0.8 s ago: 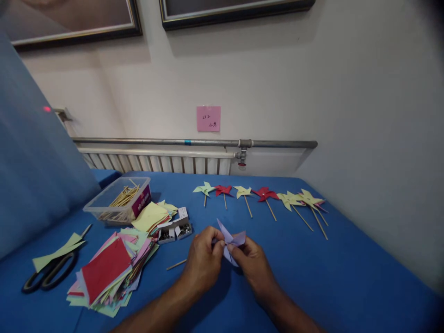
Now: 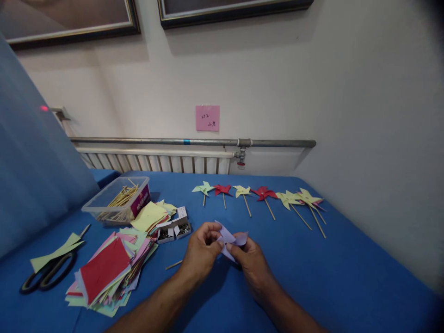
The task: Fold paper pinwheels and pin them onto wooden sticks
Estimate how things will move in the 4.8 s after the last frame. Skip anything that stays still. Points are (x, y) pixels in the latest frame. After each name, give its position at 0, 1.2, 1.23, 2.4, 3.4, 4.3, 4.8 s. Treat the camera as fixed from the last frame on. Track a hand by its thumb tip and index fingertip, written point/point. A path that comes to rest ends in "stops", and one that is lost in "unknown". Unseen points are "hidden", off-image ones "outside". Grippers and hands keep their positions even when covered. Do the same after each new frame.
wooden stick: (176, 265) (201, 251) (202, 251) hidden hidden hidden hidden
left hand: (230, 241)/(222, 229) (215, 225)/(212, 233) (211, 222)/(210, 233) (217, 250)/(216, 252) stops
right hand: (225, 242)/(229, 242) (223, 240)/(221, 236) (224, 240)/(222, 236) (229, 238)/(230, 235) stops

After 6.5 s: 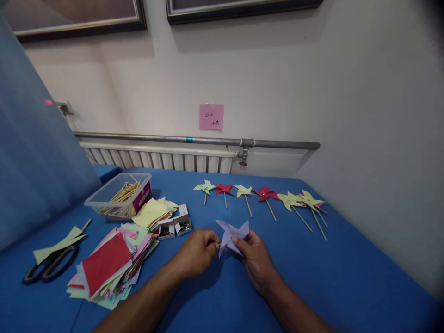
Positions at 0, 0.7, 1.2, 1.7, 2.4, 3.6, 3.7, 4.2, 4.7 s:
purple paper pinwheel: (232, 236) (232, 236) (245, 227) (225, 205) (213, 204) (288, 196) stops
wooden stick: hidden hidden (224, 241) (217, 227) (222, 230) (294, 215) stops
left hand: (217, 246)/(217, 250) (217, 245)/(218, 249) (211, 246)/(213, 251) (216, 236)/(213, 240) (226, 238)/(219, 246) (228, 249)/(222, 255) (228, 250)/(223, 256) (225, 253)/(224, 257) (157, 207)/(158, 211)
right hand: (229, 234)/(230, 227) (230, 234)/(231, 225) (242, 227)/(244, 224) (236, 230)/(237, 236) (227, 245)/(228, 252) (298, 223)/(297, 227) (298, 223)/(297, 227) (234, 238)/(236, 250) (210, 263)/(216, 280)

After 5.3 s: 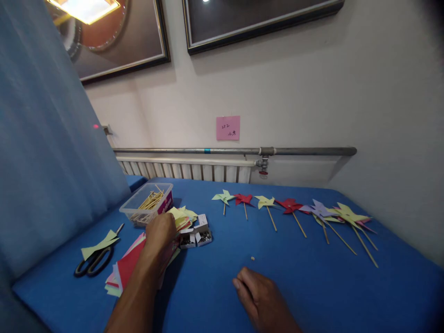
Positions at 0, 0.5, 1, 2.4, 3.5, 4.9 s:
yellow paper square with slits: (178, 216) (216, 221) (243, 246) (247, 264) (249, 261) (251, 262)
left hand: (170, 223)/(171, 227) (209, 219)/(211, 226) (234, 233)/(229, 241) (249, 249)/(246, 251) (243, 242)/(234, 246) (249, 255)/(240, 252)
right hand: (234, 277)/(244, 296) (245, 262)/(239, 260) (258, 248)/(258, 242) (252, 254)/(244, 250) (251, 254)/(242, 251) (252, 253)/(245, 254)

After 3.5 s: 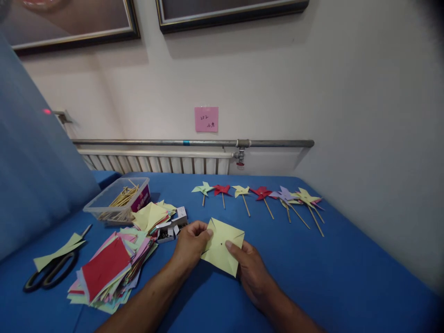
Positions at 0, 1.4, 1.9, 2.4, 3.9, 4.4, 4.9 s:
yellow paper square with slits: (223, 245) (225, 246) (223, 247) (223, 248) (219, 235) (229, 238) (225, 247)
left hand: (217, 229)/(210, 233) (223, 240)/(215, 238) (225, 243)/(213, 243) (224, 241)/(212, 244) (218, 230)/(212, 234) (216, 226)/(212, 231) (225, 252)/(225, 243)

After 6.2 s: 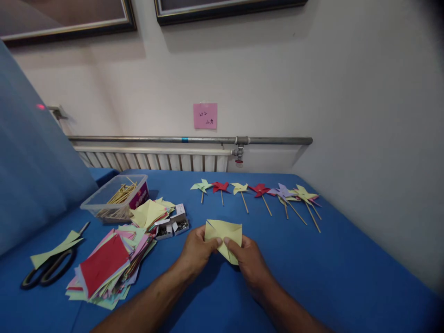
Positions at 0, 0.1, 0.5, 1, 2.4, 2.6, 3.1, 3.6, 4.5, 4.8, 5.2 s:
left hand: (228, 240)/(222, 235) (228, 240)/(222, 236) (225, 236)/(219, 234) (216, 237)/(221, 244) (223, 241)/(228, 238) (223, 241)/(227, 238) (221, 240)/(219, 239) (223, 246)/(218, 243) (225, 232)/(222, 232) (215, 228)/(213, 228) (216, 233)/(222, 238)
right hand: (221, 236)/(218, 235) (222, 235)/(219, 235) (224, 235)/(221, 234) (222, 236)/(221, 235) (225, 231)/(220, 232) (225, 231)/(220, 231) (219, 240)/(216, 236) (217, 241)/(212, 239) (222, 232)/(220, 222) (223, 236)/(219, 228) (222, 239)/(218, 235)

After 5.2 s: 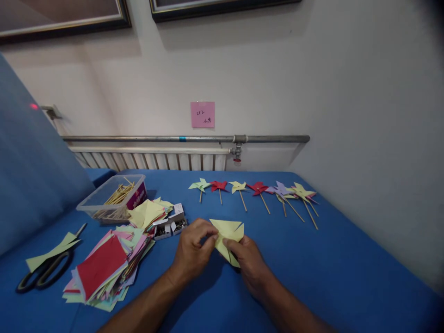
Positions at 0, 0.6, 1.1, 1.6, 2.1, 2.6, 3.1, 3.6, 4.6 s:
yellow paper square with slits: (227, 238) (228, 239) (227, 239) (225, 236) (218, 244) (211, 229) (218, 229) (223, 236) (229, 238)
left hand: (215, 232)/(220, 237) (215, 240)/(224, 243) (219, 242)/(222, 241) (214, 230)/(211, 236) (222, 248)/(226, 241) (215, 228)/(218, 226) (223, 230)/(221, 223) (213, 226)/(210, 225) (218, 237)/(224, 240)
right hand: (220, 238)/(217, 234) (220, 239)/(217, 237) (220, 234)/(217, 238) (219, 236)/(216, 231) (214, 245)/(209, 235) (221, 232)/(217, 223) (219, 230)/(216, 223) (222, 235)/(216, 231) (222, 242)/(217, 233)

